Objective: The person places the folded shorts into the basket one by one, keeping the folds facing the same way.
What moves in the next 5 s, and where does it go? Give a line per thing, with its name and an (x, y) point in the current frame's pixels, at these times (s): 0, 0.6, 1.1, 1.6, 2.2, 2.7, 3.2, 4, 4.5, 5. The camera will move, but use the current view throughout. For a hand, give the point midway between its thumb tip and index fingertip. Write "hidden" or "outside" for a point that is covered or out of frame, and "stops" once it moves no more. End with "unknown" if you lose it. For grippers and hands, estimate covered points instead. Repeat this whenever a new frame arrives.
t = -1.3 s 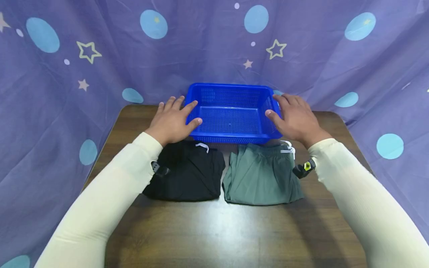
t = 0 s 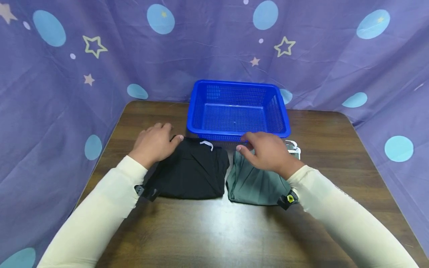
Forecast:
left hand: (172, 132) (163, 148) (162, 154) (162, 157) (164, 163) (164, 163) (167, 162) (168, 162) (170, 159) (171, 157)
right hand: (236, 145) (225, 164) (219, 173) (220, 176) (216, 179) (212, 177) (212, 174) (210, 167) (215, 166) (219, 163)

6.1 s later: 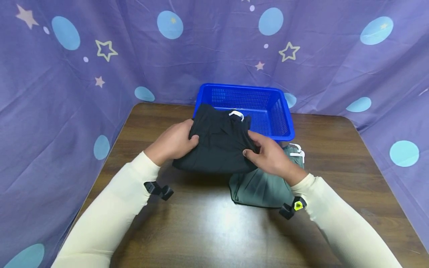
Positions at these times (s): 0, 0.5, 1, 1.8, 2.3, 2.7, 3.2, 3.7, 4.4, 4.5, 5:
black folded shorts: (219, 141) (227, 129) (234, 120) (236, 114) (237, 112) (240, 110) (240, 112) (239, 114) (238, 117) stops
left hand: (191, 130) (201, 116) (208, 108) (211, 105) (213, 101) (217, 99) (217, 101) (216, 106) (217, 112) (218, 113) (218, 116)
right hand: (237, 141) (245, 130) (252, 121) (251, 113) (252, 110) (255, 109) (255, 110) (254, 113) (252, 118) stops

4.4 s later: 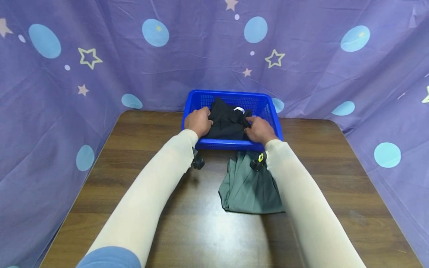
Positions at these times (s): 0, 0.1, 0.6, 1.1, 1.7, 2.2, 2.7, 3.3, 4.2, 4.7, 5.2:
left hand: (206, 118) (207, 119) (207, 122) (206, 127) (207, 122) (214, 116) (225, 120) (230, 131) (228, 156) (225, 163) (225, 170)
right hand: (241, 124) (241, 124) (240, 126) (240, 130) (243, 125) (249, 120) (255, 121) (268, 123) (284, 144) (288, 157) (287, 166)

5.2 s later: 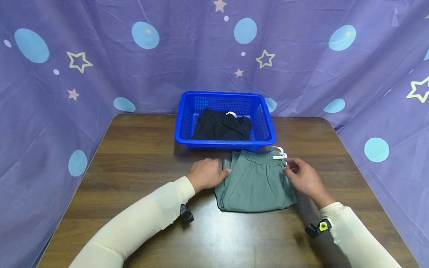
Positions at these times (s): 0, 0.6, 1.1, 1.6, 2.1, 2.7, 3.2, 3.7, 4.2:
green folded shorts: (255, 182) (255, 182) (255, 181) (254, 181) (253, 182) (256, 182) (255, 181) (253, 179) (248, 169)
left hand: (219, 170) (221, 178) (224, 184) (222, 184) (221, 183) (222, 179) (219, 177) (215, 173) (209, 165)
right hand: (280, 164) (279, 172) (275, 173) (272, 179) (271, 180) (276, 177) (276, 176) (275, 172) (272, 164)

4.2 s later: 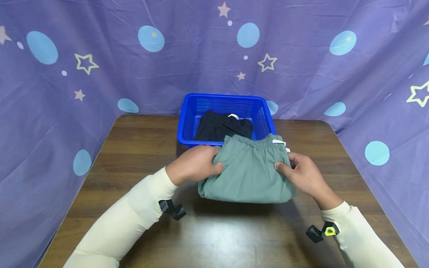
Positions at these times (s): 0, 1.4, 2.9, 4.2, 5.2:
green folded shorts: (249, 170) (230, 135) (227, 123) (225, 123) (225, 127)
left hand: (211, 165) (198, 133) (199, 119) (201, 118) (199, 128)
right hand: (273, 165) (250, 129) (244, 116) (241, 117) (242, 122)

